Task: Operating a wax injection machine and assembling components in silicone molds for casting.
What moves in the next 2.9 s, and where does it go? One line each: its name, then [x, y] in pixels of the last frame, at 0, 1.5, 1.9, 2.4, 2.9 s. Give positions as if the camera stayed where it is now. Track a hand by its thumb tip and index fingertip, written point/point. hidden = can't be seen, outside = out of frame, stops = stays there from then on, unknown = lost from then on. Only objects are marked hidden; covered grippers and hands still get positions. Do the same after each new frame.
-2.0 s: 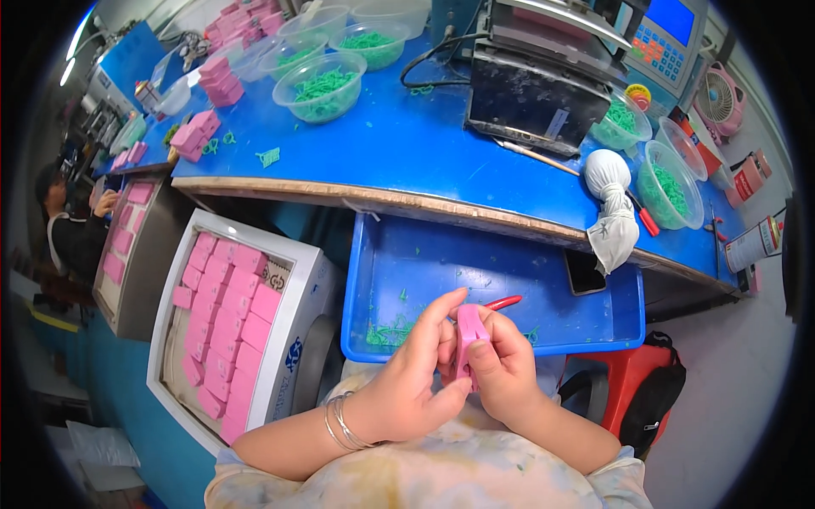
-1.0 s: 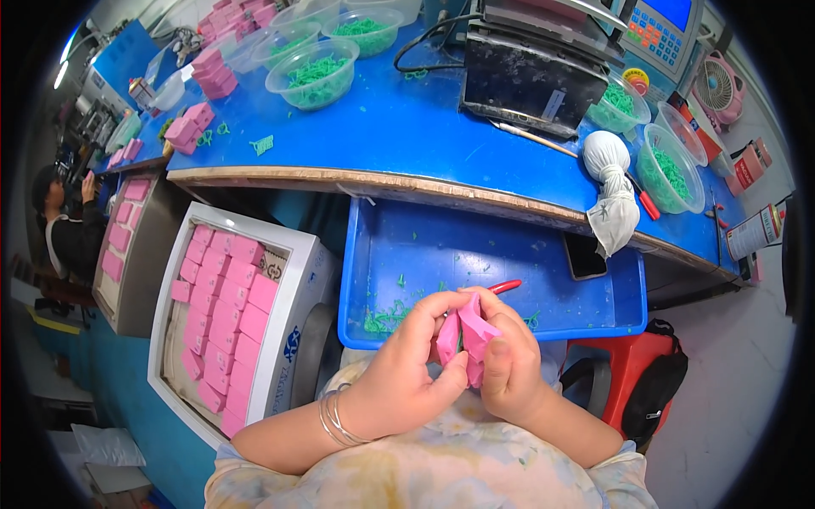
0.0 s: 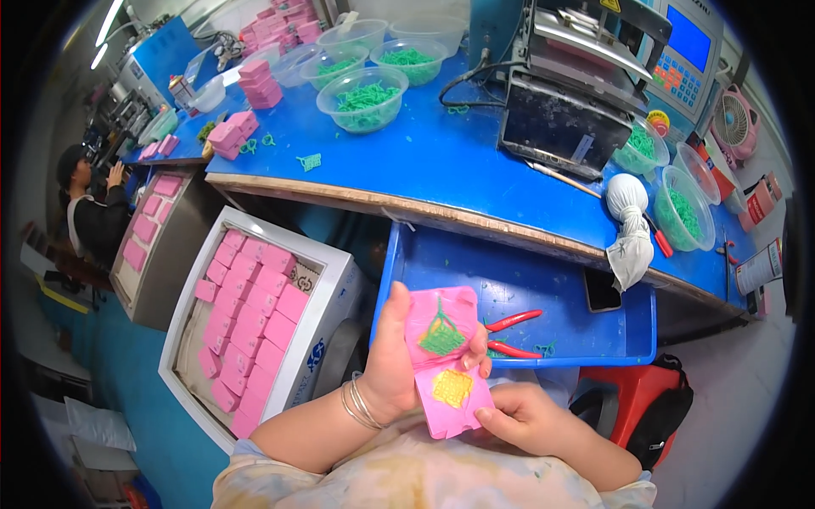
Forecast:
pink silicone mold: [447, 363] [463, 417] [464, 424] stops
green wax lattice piece: [441, 335] [478, 376] [487, 379] [484, 384] [485, 387]
left hand: [393, 285]/[475, 308] [482, 396]/[504, 335] [486, 412]/[506, 338] [486, 415]/[501, 350] [487, 418]/[504, 359]
right hand: [478, 411]/[491, 425] [518, 375]/[518, 378] [508, 406]/[516, 408] [497, 414]/[510, 416] [497, 416]/[511, 418]

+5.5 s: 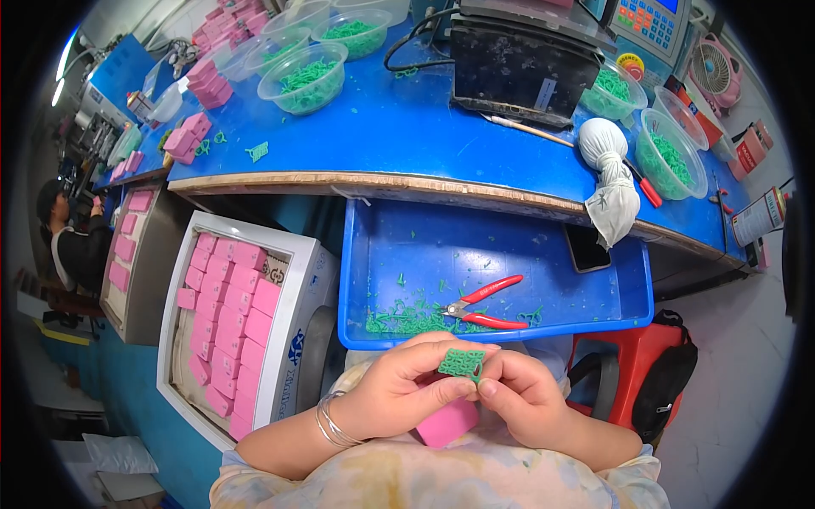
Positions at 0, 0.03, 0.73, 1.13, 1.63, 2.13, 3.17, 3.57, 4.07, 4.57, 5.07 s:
green wax lattice piece: [461, 363] [461, 363] [465, 365] [468, 369] [474, 374] [474, 376] [473, 380] [474, 363] [470, 355] [474, 359] [475, 365]
left hand: [468, 391]/[487, 349] [468, 391]/[486, 351] [468, 393]/[488, 349] [464, 391]/[483, 345] [463, 386]/[488, 365] [464, 386]/[488, 368] [463, 387]/[488, 376] [468, 387]/[490, 366] [465, 389]/[481, 365] [466, 391]/[475, 377] [467, 390]/[479, 380]
right hand: [480, 387]/[481, 396] [480, 387]/[481, 396] [475, 392]/[481, 397] [474, 394]/[481, 395] [481, 383]/[483, 382] [481, 382]/[484, 370] [486, 380]/[490, 366] [483, 381]/[489, 371] [479, 392]/[483, 391] stops

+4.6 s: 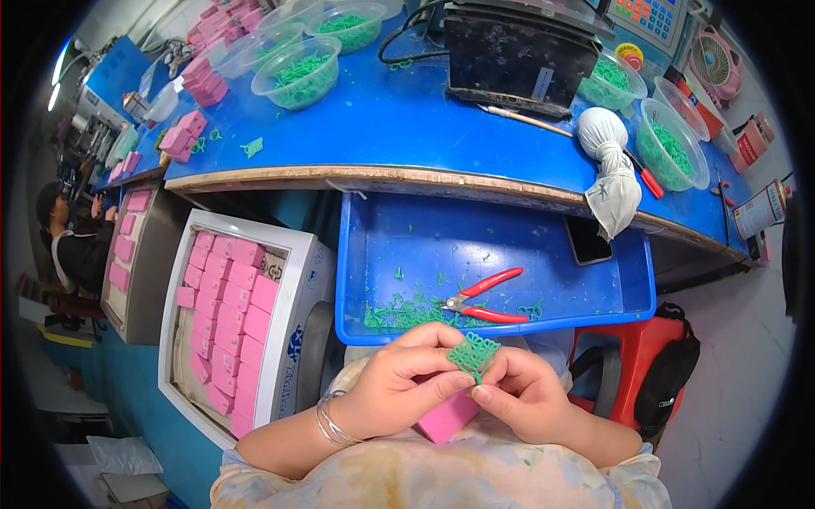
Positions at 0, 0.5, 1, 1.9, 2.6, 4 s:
left hand: [464, 387]/[474, 373] [466, 386]/[478, 376] [465, 385]/[478, 371] [469, 382]/[454, 317] [465, 384]/[477, 328] [468, 387]/[483, 332]
right hand: [475, 392]/[482, 393] [475, 394]/[482, 392] [475, 396]/[483, 399] [496, 379]/[487, 394] [497, 376]/[478, 396] [493, 394]/[489, 404]

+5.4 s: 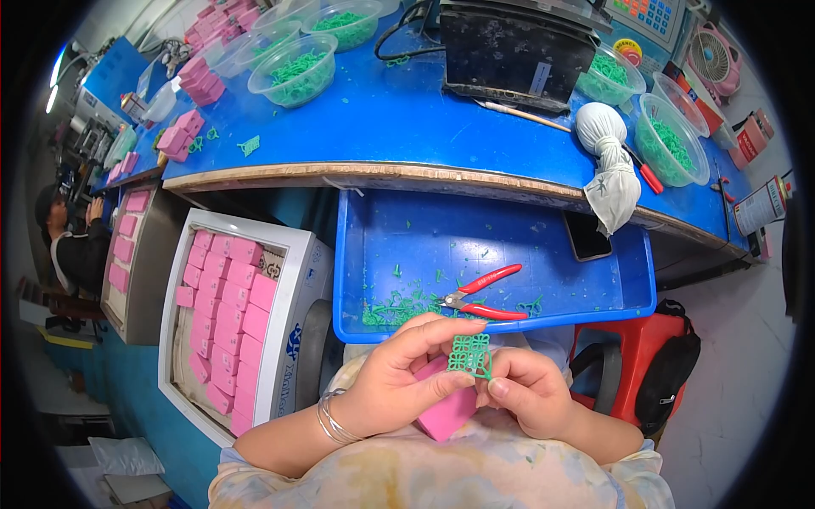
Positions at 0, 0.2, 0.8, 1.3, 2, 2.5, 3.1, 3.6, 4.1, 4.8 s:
left hand: [466, 383]/[480, 325] [466, 382]/[475, 316] [472, 393]/[484, 331] [467, 384]/[488, 332] [464, 384]/[486, 340] [466, 384]/[486, 340] [465, 383]/[482, 359] [466, 384]/[483, 359] [465, 385]/[481, 365] unknown
right hand: [492, 388]/[486, 398] [483, 393]/[483, 396] [467, 394]/[484, 397] unknown

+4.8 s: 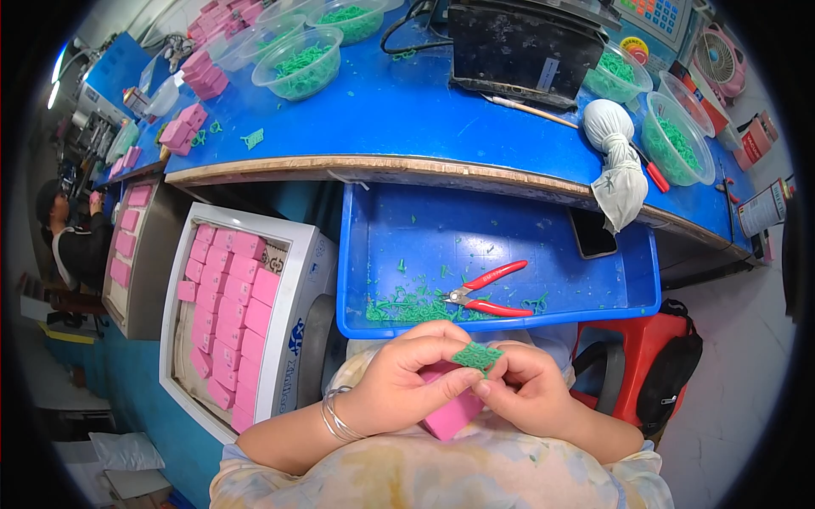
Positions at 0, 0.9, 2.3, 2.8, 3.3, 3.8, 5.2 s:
pink silicone mold: hidden [450, 410] [452, 408] [437, 389] [461, 391] [451, 394] [498, 211]
green wax lattice piece: [476, 358] [471, 361] [480, 371] [488, 341] [446, 346] [420, 356] hidden
right hand: [471, 389]/[486, 392] [472, 383]/[480, 388] [498, 380]/[506, 384] [510, 364]/[508, 373] [472, 367]/[464, 359] [449, 380]/[452, 353] [521, 203]/[501, 175]

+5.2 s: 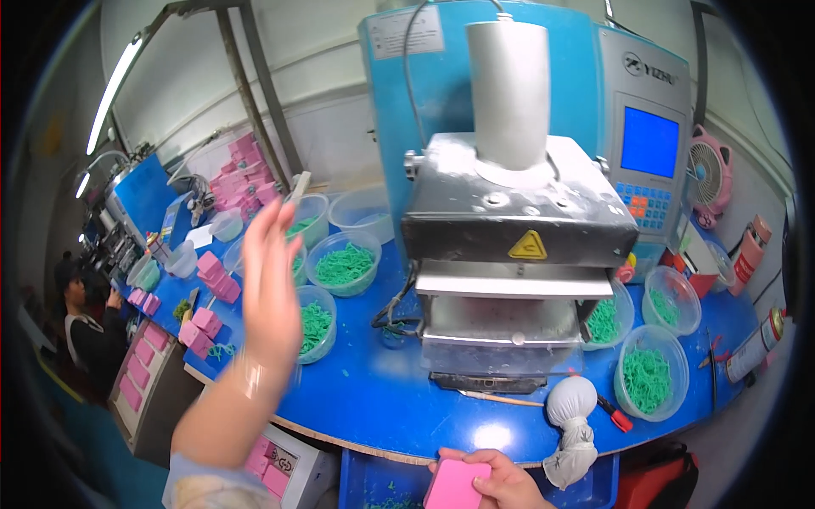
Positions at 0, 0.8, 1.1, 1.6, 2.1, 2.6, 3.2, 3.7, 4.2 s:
pink silicone mold: [456, 486] outside outside [454, 497] outside [405, 475] [400, 469] [425, 481] [412, 482]
white cloth powder pouch: [572, 422] [572, 422] [572, 422] [572, 422] [572, 422] [572, 422] [610, 490] [483, 464] outside
left hand: [279, 240]/[280, 204] outside/[454, 493] outside/[446, 501] outside/[444, 483] outside/[480, 480] [325, 467]/[427, 447] [324, 478]/[424, 441] [368, 416]/[443, 421] [332, 466]/[428, 443]
right hand: [475, 480]/[463, 455] outside/[471, 505] outside/[470, 502] outside/[473, 478] outside [549, 453]/[573, 415] outside/[559, 484] [508, 494]/[520, 459] outside/[593, 487]

